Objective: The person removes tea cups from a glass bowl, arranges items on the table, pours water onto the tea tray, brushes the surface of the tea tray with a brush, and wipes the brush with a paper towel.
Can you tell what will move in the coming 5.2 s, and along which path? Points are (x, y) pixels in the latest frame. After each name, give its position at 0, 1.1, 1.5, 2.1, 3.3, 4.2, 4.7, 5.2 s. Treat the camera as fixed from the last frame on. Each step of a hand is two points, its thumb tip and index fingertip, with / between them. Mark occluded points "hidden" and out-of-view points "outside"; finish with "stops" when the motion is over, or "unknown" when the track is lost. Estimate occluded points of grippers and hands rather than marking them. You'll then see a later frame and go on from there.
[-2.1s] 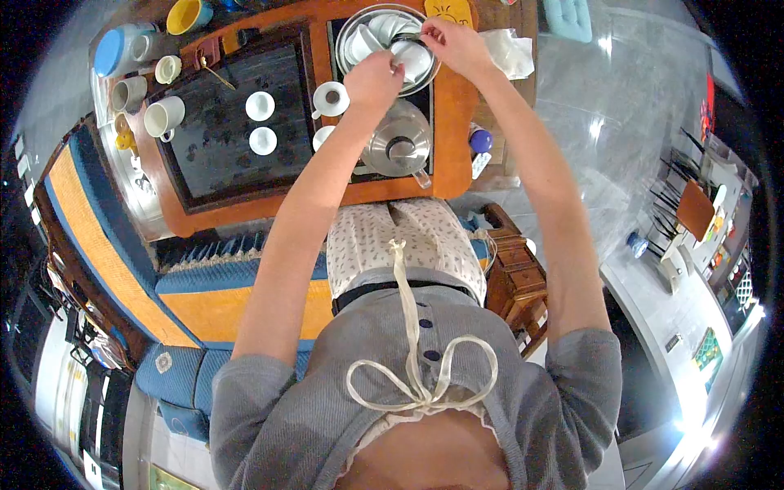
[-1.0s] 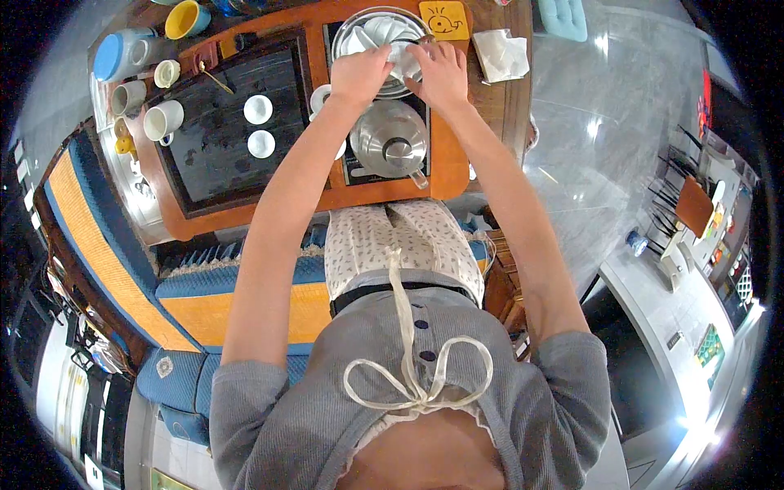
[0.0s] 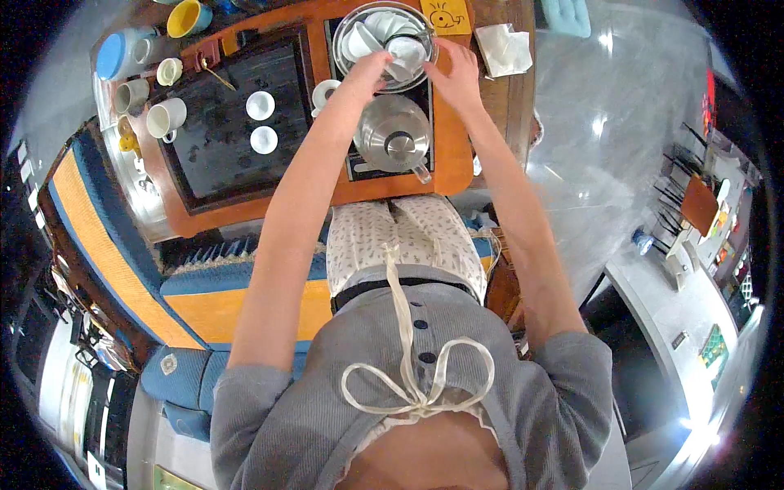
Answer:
white porcelain tea pitcher: (405, 55) (406, 53) (424, 61) (391, 52) stops
left hand: (395, 55)/(388, 58) (395, 36)/(402, 43) (412, 39)/(409, 50) (383, 47)/(366, 55) (371, 46)/(366, 40) (365, 56)/(370, 30) (365, 55)/(362, 44) (361, 55)/(360, 42)
right hand: (424, 64)/(437, 40) (447, 97)/(444, 93) (451, 99)/(448, 95) (446, 98)/(442, 92) (415, 38)/(412, 26) (407, 50)/(402, 31) (392, 63)/(388, 39) (398, 66)/(386, 43)

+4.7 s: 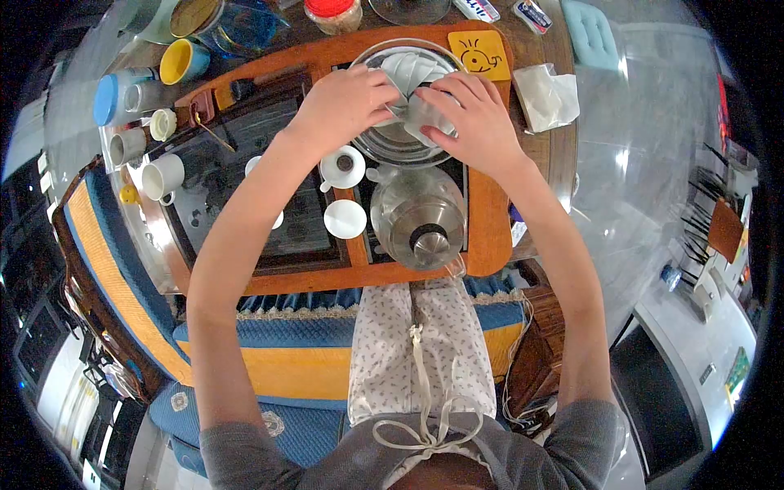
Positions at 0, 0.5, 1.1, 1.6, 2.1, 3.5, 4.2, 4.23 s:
left hand: (390, 117)/(385, 101) (385, 117)/(382, 98) (387, 128)/(391, 115) (392, 121)/(389, 106) (412, 133)/(424, 104) (410, 95)/(421, 66) (415, 84)/(431, 63) (417, 84)/(431, 63)
right hand: (429, 129)/(423, 94) (438, 134)/(422, 102) (450, 133)/(448, 110) (427, 136)/(422, 105) (451, 133)/(452, 100) (469, 109)/(475, 84) (475, 95)/(475, 88) (475, 96)/(475, 89)

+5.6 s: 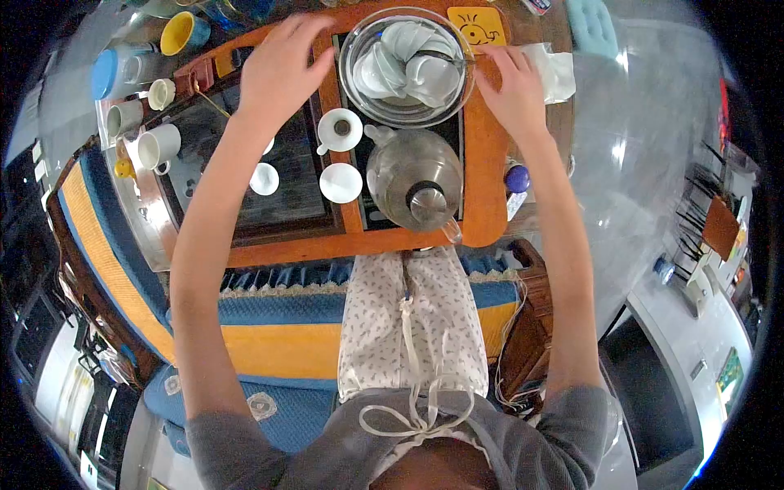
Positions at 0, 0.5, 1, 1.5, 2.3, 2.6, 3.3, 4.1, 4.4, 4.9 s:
white gaiwan lid: (341, 183) (341, 183) (318, 183) (365, 41) (380, 47) (376, 47) (408, 40) stops
left hand: (331, 50)/(327, 23) (315, 153)/(309, 156) (302, 182)/(294, 181) (357, 45)/(340, 47) (383, 61)/(359, 34) (385, 60)/(360, 37) (403, 60)/(402, 29) (401, 56)/(388, 22) (343, 56)/(336, 26) (290, 187)/(282, 172)
right hand: (479, 70)/(481, 47) (475, 103)/(476, 90) (489, 115)/(490, 103) (483, 133)/(482, 121) (486, 136)/(485, 127) (482, 133)/(480, 124) (481, 137)/(480, 128) (479, 136)/(477, 127) (483, 136)/(481, 125) (474, 133)/(472, 123)

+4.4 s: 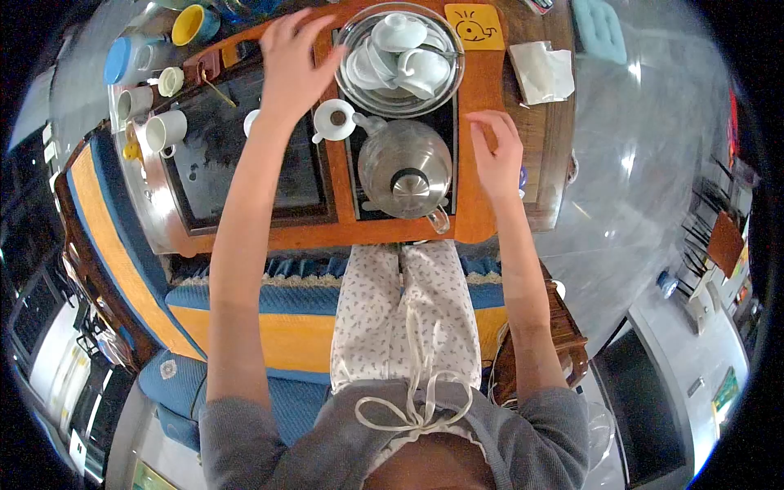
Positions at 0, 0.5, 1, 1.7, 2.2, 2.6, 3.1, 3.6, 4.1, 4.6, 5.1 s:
white tea strainer: (334, 119) (334, 119) (322, 110) (409, 96) (400, 89) (400, 91) (410, 94) (410, 92) (418, 89) (418, 88) (409, 93)
left hand: (339, 47)/(332, 19) (288, 173)/(280, 158) (310, 130)/(307, 125) (385, 130)/(387, 119) (366, 100)/(359, 88) (368, 105)/(368, 98) (376, 105)/(380, 94) (400, 83)/(403, 68) (406, 79)/(407, 72) (400, 95)/(396, 86) (387, 90)/(383, 80)
right hand: (475, 127)/(473, 117) (464, 123)/(462, 114) (456, 122)/(453, 112) (423, 101)/(424, 90) (431, 103)/(433, 89) (453, 101)/(452, 80) (420, 61)/(421, 55) (427, 62)/(431, 55) (428, 55)/(431, 52) (428, 58)/(426, 51) (430, 62)/(428, 50)

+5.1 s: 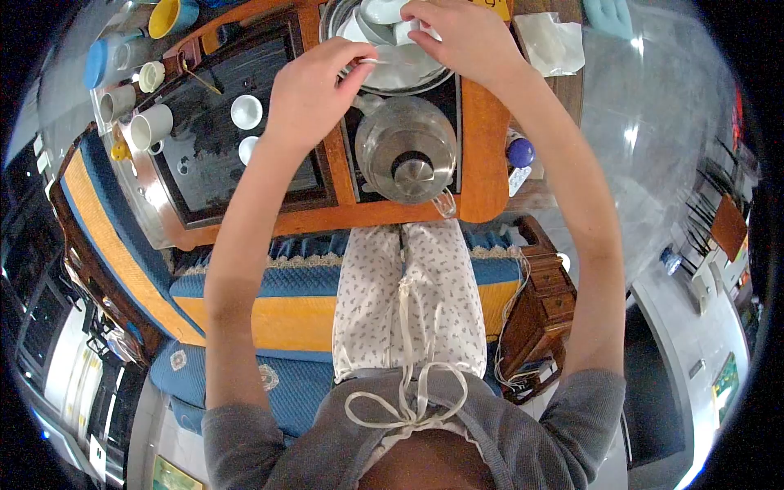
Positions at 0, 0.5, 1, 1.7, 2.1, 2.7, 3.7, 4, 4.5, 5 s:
white tea strainer: (399, 67) (392, 76) (384, 71) (397, 73) (399, 69) (402, 66) (398, 70) (391, 67) stops
left hand: (373, 65)/(368, 54) (371, 96)/(369, 92) (369, 90)/(365, 83) (356, 57)/(372, 51) (385, 67)/(395, 49) (392, 56)/(397, 47) (386, 69)/(390, 51) (382, 63)/(378, 47) (373, 51)/(365, 46) (382, 53)/(384, 36)
right hand: (421, 32)/(418, 19) (420, 42)/(419, 28) (426, 45)/(423, 22) (401, 78)/(389, 40) (400, 82)/(409, 46) (433, 58)/(423, 42) (431, 58)/(430, 44) (433, 58)/(431, 42) (429, 51)/(429, 27) (419, 32)/(422, 16)

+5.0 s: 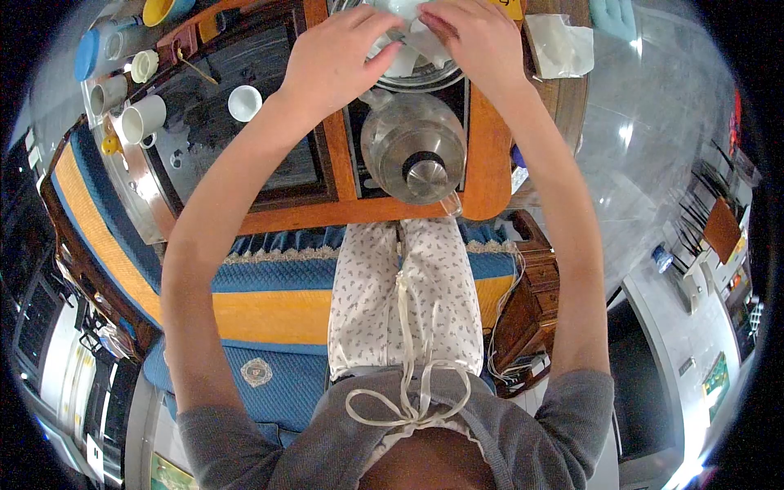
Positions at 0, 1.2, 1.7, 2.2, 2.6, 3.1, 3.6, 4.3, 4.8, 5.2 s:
small white teacup: (245, 103) (245, 103) (229, 109) (224, 116) (287, 76) (488, 0) (424, 9) (440, 18) stops
small white teacup: (249, 147) (249, 147) (247, 146) (237, 154) (191, 158) (199, 147) (203, 157) (248, 78) (311, 23) (380, 44)
left hand: (392, 45)/(394, 27) (271, 140)/(225, 125) (245, 147)/(239, 145) (235, 154)/(233, 151) (192, 156)/(197, 149) (188, 153)/(208, 129) (191, 164)/(210, 143) (245, 76)/(260, 58) (299, 27)/(317, 1) (379, 73)/(386, 29)
right hand: (432, 25)/(436, 9) (455, 8)/outside (238, 110)/(231, 87) (228, 111)/(230, 92) (269, 57)/(275, 59) outside (405, 24)/outside (430, 33)/(460, 1) (439, 31)/(458, 4) (450, 33)/(462, 7)

